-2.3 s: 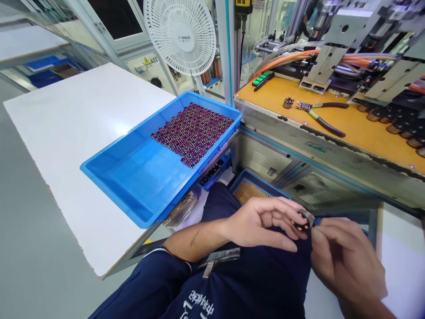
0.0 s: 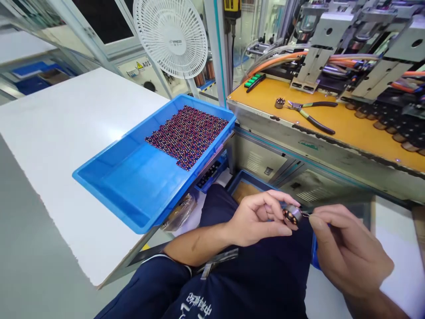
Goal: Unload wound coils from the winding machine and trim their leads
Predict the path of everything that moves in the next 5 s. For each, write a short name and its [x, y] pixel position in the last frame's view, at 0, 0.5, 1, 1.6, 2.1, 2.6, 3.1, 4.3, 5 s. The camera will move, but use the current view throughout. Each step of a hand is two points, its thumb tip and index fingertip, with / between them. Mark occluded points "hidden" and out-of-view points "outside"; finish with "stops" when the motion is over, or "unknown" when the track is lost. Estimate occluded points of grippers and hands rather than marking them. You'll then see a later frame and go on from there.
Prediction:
copper-wound ring coil: [292, 215] [292, 212] [301, 217] [290, 217] [289, 214] [282, 211] [277, 200] [260, 183] [272, 190]
green and black handled cutting pliers: [308, 111] [308, 111] [308, 111] [308, 111] [308, 111] [308, 111] [308, 111] [345, 173] [291, 228]
left hand: [293, 238]/[281, 223] [292, 230]/[293, 214] [274, 195]/[280, 194] [301, 235]/[299, 211] [294, 229]/[297, 214] [287, 220]/[292, 213] [280, 214]/[283, 210] [261, 193]/[266, 189] [275, 200]/[279, 198]
right hand: [313, 218]/[313, 225] [299, 224]/[299, 235] [302, 227]/[300, 213] [293, 226]/[300, 222] [302, 226]/[303, 228] [304, 220]/[310, 209] [321, 148]/[325, 148] [326, 188]/[334, 169] [289, 253]/[288, 219]

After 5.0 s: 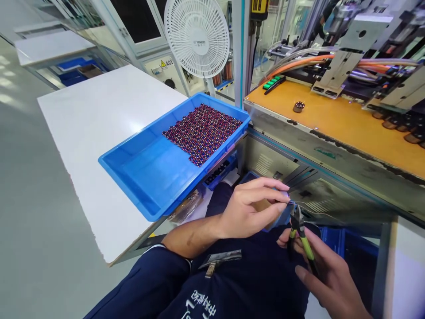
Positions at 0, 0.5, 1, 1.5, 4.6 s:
copper-wound ring coil: [284, 195] [288, 196] [292, 207] [291, 209] hidden
green and black handled cutting pliers: [300, 237] [303, 237] [316, 237] [312, 242] [351, 118]
left hand: [287, 206]/[292, 205] [289, 207]/[294, 205] [294, 222]/[290, 207] [288, 218]/[292, 208] [193, 147]/[187, 135]
right hand: [296, 263]/[298, 227] [298, 258]/[300, 227] [310, 262]/[309, 228] [312, 271]/[306, 237] [343, 125]/[353, 124]

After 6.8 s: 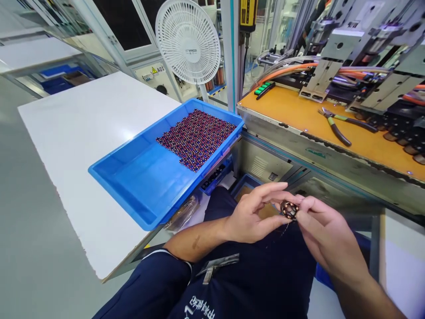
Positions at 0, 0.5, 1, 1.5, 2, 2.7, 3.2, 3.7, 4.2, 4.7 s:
copper-wound ring coil: [290, 210] [290, 214] [285, 210] [288, 218] [291, 225] [290, 226] [290, 229] [289, 230] [287, 231] [288, 234]
left hand: [291, 226]/[288, 185] [289, 226]/[295, 190] [288, 225]/[286, 196] [291, 231]/[295, 210] [293, 239]/[298, 217] [290, 237]/[295, 214] [290, 239]/[294, 220] [287, 249]/[293, 219] [284, 268]/[295, 223] [287, 251]/[293, 230]
right hand: [296, 212]/[300, 219] [302, 218]/[305, 219] [305, 221]/[305, 229] [300, 216]/[303, 231] [307, 218]/[314, 231] [304, 217]/[308, 223] [298, 230]/[298, 235] [298, 237]/[298, 243] [298, 243]/[298, 249] [305, 241]/[299, 233]

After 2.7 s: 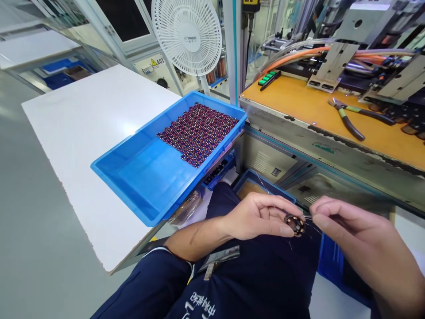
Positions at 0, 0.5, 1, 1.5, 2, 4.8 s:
copper-wound ring coil: [295, 225] [296, 229] [294, 230] [292, 231] [292, 234] [296, 222]
left hand: [297, 240]/[302, 215] [297, 242]/[301, 221] [294, 253]/[301, 220] [291, 274]/[303, 225] [295, 256]/[300, 232] [281, 248]/[277, 212]
right hand: [312, 217]/[316, 224] [305, 232]/[305, 236] [305, 239]/[305, 245] [305, 246]/[305, 251] [314, 245]/[307, 236] unknown

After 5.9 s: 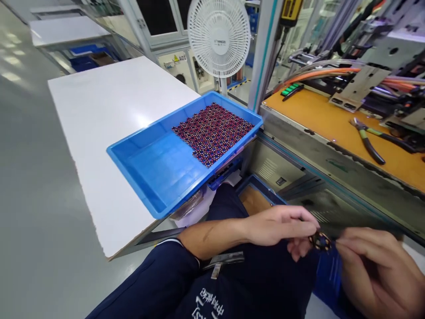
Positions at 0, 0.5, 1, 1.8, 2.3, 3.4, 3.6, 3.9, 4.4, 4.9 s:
copper-wound ring coil: [321, 240] [324, 244] [324, 225] [322, 228] [330, 231] [309, 218] [314, 228] [320, 230] [309, 218] [297, 204]
green and black handled cutting pliers: [371, 136] [371, 136] [371, 136] [371, 136] [371, 136] [371, 136] [371, 136] [371, 136] [371, 133] [367, 197]
left hand: [316, 229]/[318, 235] [313, 229]/[302, 211] [327, 244]/[312, 223] [326, 249]/[324, 230] [313, 225]/[310, 202] [316, 231]/[319, 224] [323, 240]/[331, 235] [319, 244]/[326, 241] [308, 227]/[314, 225] [299, 212]/[304, 209]
right hand: [335, 245]/[334, 245] [342, 244]/[339, 249] [343, 239]/[346, 244] [321, 239]/[317, 238] [326, 229]/[335, 228] [388, 244]/[384, 241] [349, 247]/[357, 239] [328, 244]/[334, 264] [372, 138]/[382, 127] [361, 210]/[369, 185]

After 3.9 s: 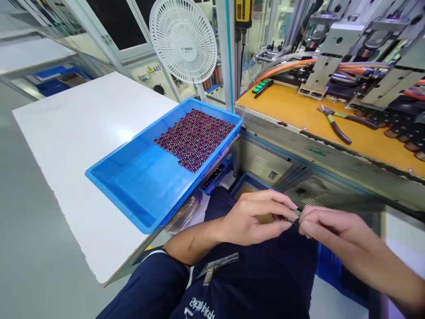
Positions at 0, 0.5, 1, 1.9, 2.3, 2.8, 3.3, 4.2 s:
copper-wound ring coil: [294, 215] [281, 206] [270, 194] [280, 196] [279, 196] [278, 197] [281, 200] [278, 203]
green and black handled cutting pliers: [338, 120] [335, 116] [339, 176] [299, 237] [298, 237] [303, 231] [310, 241] [304, 240]
left hand: [293, 228]/[298, 224] [281, 214]/[285, 211] [273, 201]/[277, 198] [282, 207]/[286, 204] [280, 207]/[285, 204] [282, 209]/[284, 205] [280, 211]/[279, 196] [279, 214]/[279, 195]
right hand: [302, 226]/[311, 244] [334, 121]/[344, 110] [335, 189]/[338, 165] [299, 261]/[297, 226] [298, 259]/[294, 224] [302, 251]/[298, 221] [312, 274]/[302, 237] [304, 265]/[298, 231]

